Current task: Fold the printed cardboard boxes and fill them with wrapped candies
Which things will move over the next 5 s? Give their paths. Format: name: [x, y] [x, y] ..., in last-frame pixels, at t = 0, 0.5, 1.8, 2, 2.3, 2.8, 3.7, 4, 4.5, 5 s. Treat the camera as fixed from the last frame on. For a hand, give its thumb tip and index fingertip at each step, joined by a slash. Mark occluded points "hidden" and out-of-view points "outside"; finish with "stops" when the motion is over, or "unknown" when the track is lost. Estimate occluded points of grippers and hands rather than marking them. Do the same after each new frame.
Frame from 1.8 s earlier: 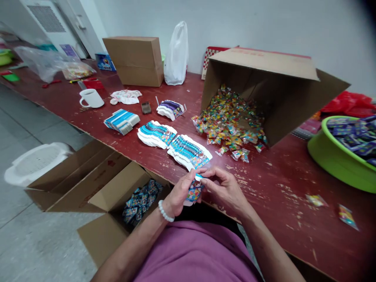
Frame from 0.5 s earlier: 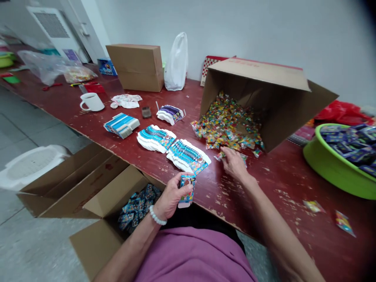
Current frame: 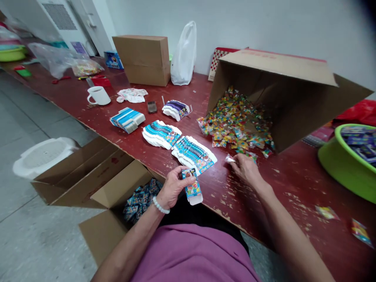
blue printed candy box: [192, 185] [199, 185] [201, 194] [198, 196] [196, 193] [194, 193] [195, 193] [195, 193] [196, 190] [198, 184]
colorful wrapped candy: [230, 159] [216, 189] [207, 183] hidden hidden hidden hidden hidden hidden hidden
left hand: [198, 179]/[191, 171] [197, 177]/[189, 170] [207, 194]/[209, 185] [202, 181]/[208, 180] [197, 174]/[206, 180] [194, 175]/[199, 176] [198, 174]/[206, 169] [198, 176]/[204, 166] [198, 167]/[209, 167] [197, 160]/[212, 167]
right hand: [232, 162]/[233, 162] [214, 190]/[214, 191] [212, 184]/[208, 184] [212, 186]/[205, 187] [212, 184]/[216, 178] [206, 186]/[201, 183] [206, 183]/[214, 170] [208, 186]/[205, 187] [209, 182]/[203, 182] [204, 171]/[205, 176]

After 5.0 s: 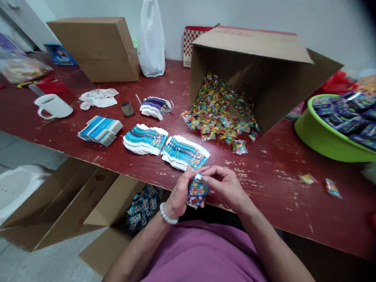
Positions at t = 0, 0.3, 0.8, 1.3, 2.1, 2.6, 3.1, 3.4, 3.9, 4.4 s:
blue printed candy box: [199, 161] [199, 161] [199, 161] [199, 161] [199, 165] [216, 193] [220, 189] [216, 174] [220, 181] [221, 193]
left hand: [192, 167]/[208, 168] [200, 170]/[209, 166] [199, 172]/[207, 170] [136, 200]/[130, 188] [196, 173]/[190, 156] [224, 204]/[233, 198] [235, 193]/[232, 194] [229, 183]/[223, 177] [224, 181]/[213, 160] [226, 183]/[220, 173]
right hand: [202, 179]/[203, 182] [203, 177]/[200, 178] [202, 199]/[201, 176] [221, 173]/[221, 159] [208, 156]/[212, 154] [224, 171]/[222, 168] [230, 181]/[218, 170] [225, 172]/[219, 174] [230, 172]/[226, 168] [230, 177]/[226, 165]

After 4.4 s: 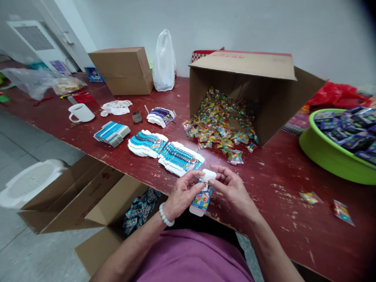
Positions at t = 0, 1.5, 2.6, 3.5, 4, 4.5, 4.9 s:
blue printed candy box: [202, 195] [204, 190] [203, 185] [197, 192] [199, 197] [201, 195] [198, 197]
colorful wrapped candy: [235, 157] [235, 157] [214, 173] hidden hidden hidden hidden
left hand: [206, 185]/[204, 177] [211, 178]/[211, 171] [203, 192]/[198, 174] [199, 174]/[204, 174] [199, 173]/[209, 176] [200, 174]/[212, 173] [201, 181]/[210, 174]
right hand: [211, 180]/[211, 170] [215, 174]/[209, 172] [217, 171]/[220, 172] [209, 186]/[205, 184] [208, 184]/[206, 186] [205, 182]/[206, 183] [204, 186]/[202, 189]

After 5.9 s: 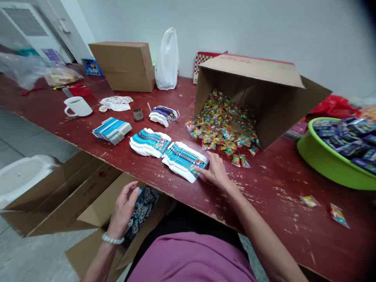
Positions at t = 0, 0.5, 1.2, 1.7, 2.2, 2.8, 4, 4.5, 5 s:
blue printed candy box: [198, 168] [197, 170] [220, 202] [222, 199] [222, 191] [217, 200] [212, 200] [211, 205] [215, 205]
left hand: [139, 187]/[138, 183] [165, 180]/[163, 171] [228, 216]/[231, 214] [234, 201]/[233, 202] [223, 192]/[213, 169] [221, 188]/[218, 186] [212, 178]/[223, 188] [217, 181]/[227, 187] [223, 196]/[221, 181]
right hand: [196, 168]/[205, 152] [206, 161]/[210, 164] [229, 188]/[221, 172] [230, 190]/[224, 194] [229, 183]/[232, 171] [224, 186]/[223, 176] [220, 187]/[215, 188] [218, 187]/[216, 193] [217, 187]/[212, 184]

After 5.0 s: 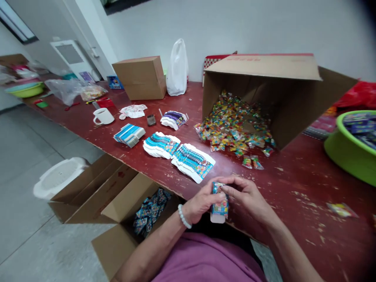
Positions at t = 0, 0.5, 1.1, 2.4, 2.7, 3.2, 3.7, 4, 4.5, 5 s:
blue printed candy box: [219, 204] [202, 190] [208, 183] [205, 198] [207, 200] [206, 207] [210, 206] [205, 204] [185, 198] hidden
colorful wrapped candy: [257, 164] [258, 162] [228, 185] hidden hidden hidden hidden hidden hidden hidden
left hand: [226, 194]/[227, 181] [210, 193]/[207, 177] [209, 180]/[196, 175] [206, 181]/[214, 182] [207, 182]/[213, 181] [210, 185]/[218, 188] [212, 182]/[225, 186] [208, 183]/[214, 186] [188, 183]/[191, 179] [151, 187]/[151, 181]
right hand: [221, 186]/[217, 183] [253, 163]/[257, 162] [232, 187]/[228, 185] [216, 192]/[211, 190] [217, 191]/[215, 189] [213, 199]/[212, 198] [216, 193]/[217, 197] [202, 213]/[206, 191] [192, 202]/[195, 173] [203, 169]/[213, 161]

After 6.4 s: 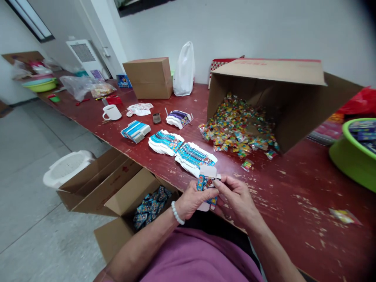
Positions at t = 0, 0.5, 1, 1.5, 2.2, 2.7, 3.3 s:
blue printed candy box: [207, 186] [213, 184] [210, 193] [206, 194] [208, 193] [215, 200] [208, 186]
left hand: [222, 190]/[220, 195] [213, 185]/[208, 167] [213, 183]/[213, 182] [204, 172]/[216, 176] [208, 173]/[223, 182] [221, 188]/[218, 175] [206, 179]/[201, 175]
right hand: [215, 182]/[213, 187] [221, 176]/[222, 171] [219, 179]/[218, 172] [216, 182]/[214, 186] [216, 181]/[215, 186] [226, 172]/[222, 172] [242, 165]/[239, 165]

